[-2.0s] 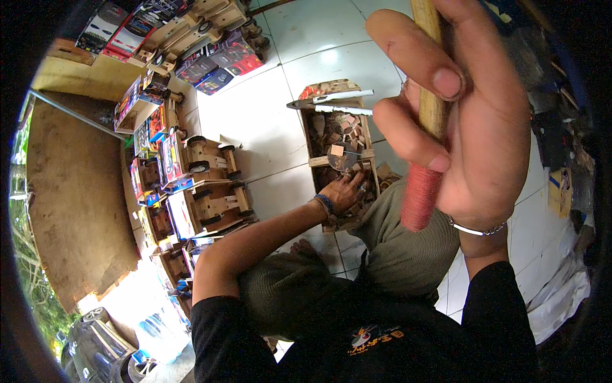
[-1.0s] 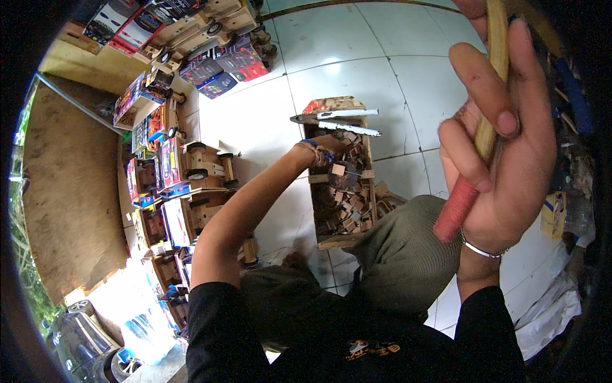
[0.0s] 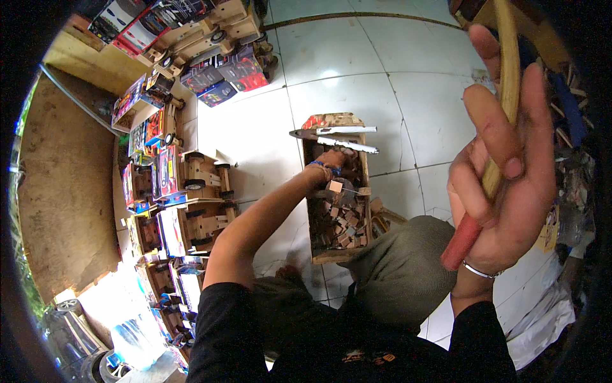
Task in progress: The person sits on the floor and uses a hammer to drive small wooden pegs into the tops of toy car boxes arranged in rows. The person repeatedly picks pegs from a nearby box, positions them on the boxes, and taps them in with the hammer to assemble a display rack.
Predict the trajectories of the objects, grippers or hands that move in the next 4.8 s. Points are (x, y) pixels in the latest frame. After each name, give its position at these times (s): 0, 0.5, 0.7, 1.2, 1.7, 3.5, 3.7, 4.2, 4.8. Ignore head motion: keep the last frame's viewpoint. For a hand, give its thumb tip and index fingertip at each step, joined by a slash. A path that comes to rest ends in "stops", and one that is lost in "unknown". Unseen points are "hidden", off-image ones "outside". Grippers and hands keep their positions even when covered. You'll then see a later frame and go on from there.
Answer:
hammer with wooden handle and red grip: (510, 81) (487, 88) (482, 81) (299, 70) (223, 136) (195, 214) (191, 209) (195, 209) (190, 210)
small square wooden peg with nail: hidden hidden (308, 134) (145, 160) (167, 199) (173, 196) (172, 195) (174, 198) hidden
left hand: (351, 174)/(344, 166) (337, 157)/(330, 157) (306, 134)/(308, 134) (140, 167)/(149, 156) (164, 205)/(168, 202) (167, 199)/(172, 196) stops
right hand: (535, 83)/(468, 31) (514, 54)/(419, 23) (509, 54)/(412, 20) (308, 47)/(270, 63) (223, 130)/(216, 136) (210, 219)/(188, 198) (210, 218)/(180, 203) (217, 212)/(181, 206) (212, 210)/(180, 202)

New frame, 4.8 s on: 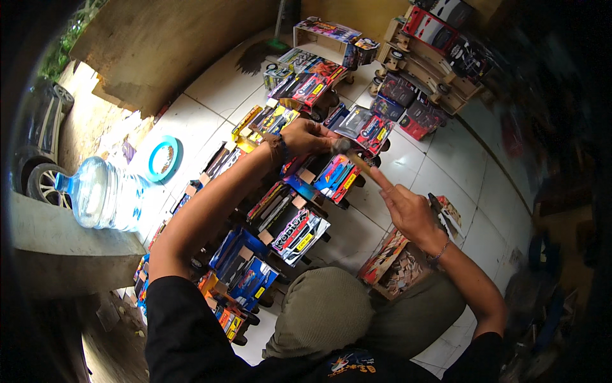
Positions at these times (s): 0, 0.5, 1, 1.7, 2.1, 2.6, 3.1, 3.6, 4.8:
hammer with wooden handle and red grip: (374, 176) (520, 235) (542, 286) (538, 273) (522, 238) (458, 216) (471, 215) (468, 205) (423, 159)
small square wooden peg with nail: hidden hidden hidden (407, 267) (409, 203) (430, 237) (429, 234) (368, 116) (349, 131)
left hand: (337, 143)/(335, 143) (360, 148)/(364, 131) (386, 276)/(388, 274) (404, 271)/(405, 263) (410, 213)/(411, 201) (427, 238)/(429, 228) (429, 233)/(429, 227) (366, 120)/(362, 116) (347, 129)/(347, 127)
right hand: (387, 194)/(380, 165) (524, 250)/(519, 219) (543, 297)/(543, 268) (542, 281)/(536, 254) (514, 249)/(511, 228) (435, 254)/(439, 234) (435, 250)/(443, 232) (441, 232)/(446, 209) (424, 174)/(424, 156)

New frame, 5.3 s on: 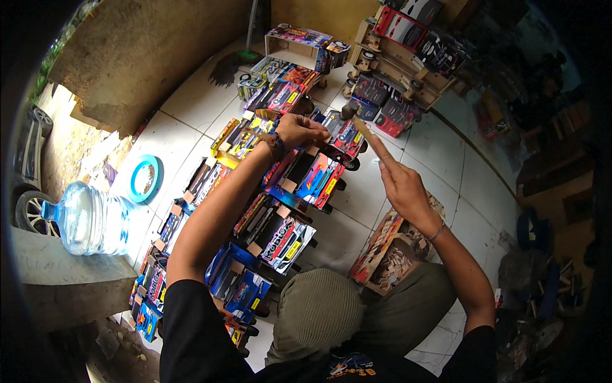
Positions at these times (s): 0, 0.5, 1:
hammer with wooden handle and red grip: (380, 150) (374, 157) (412, 139)
right hand: (382, 168)/(377, 137) (381, 166)/(374, 136) (417, 159)/(421, 127)

